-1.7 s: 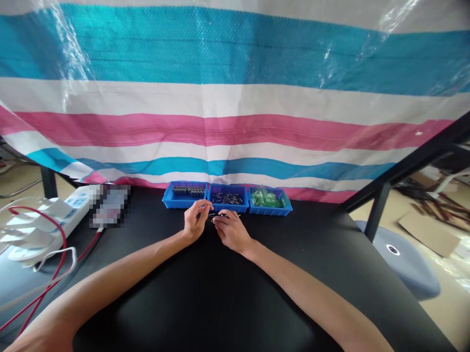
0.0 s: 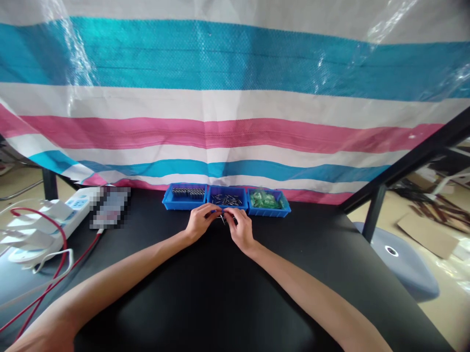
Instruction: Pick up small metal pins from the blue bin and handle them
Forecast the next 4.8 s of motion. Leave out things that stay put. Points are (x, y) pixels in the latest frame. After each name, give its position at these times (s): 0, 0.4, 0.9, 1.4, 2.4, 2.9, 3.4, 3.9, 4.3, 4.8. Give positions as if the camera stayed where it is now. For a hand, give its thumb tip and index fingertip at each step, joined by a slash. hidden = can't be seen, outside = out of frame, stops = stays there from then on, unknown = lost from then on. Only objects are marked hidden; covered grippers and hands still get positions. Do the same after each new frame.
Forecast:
left hand: (220, 213)/(221, 211) (218, 213)/(218, 213) (212, 210)/(212, 210) (213, 211)/(218, 205) (217, 213)/(220, 209) (217, 212)/(218, 208) (216, 211)/(217, 209) (216, 211)/(217, 209) (221, 216)/(221, 215) (217, 214)/(222, 208)

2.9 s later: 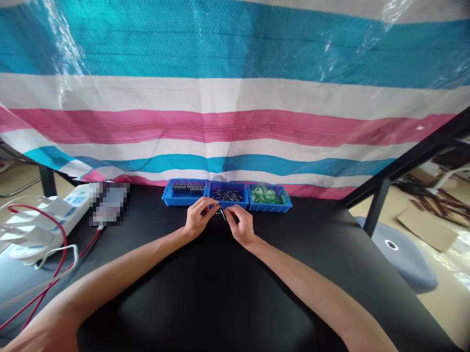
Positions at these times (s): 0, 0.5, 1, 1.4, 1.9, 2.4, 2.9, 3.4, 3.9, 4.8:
right hand: (227, 212)/(224, 214) (228, 212)/(224, 213) (228, 212)/(224, 212) (233, 211)/(228, 208) (234, 209)/(228, 203) (232, 209)/(229, 209) (231, 210)/(228, 208) stops

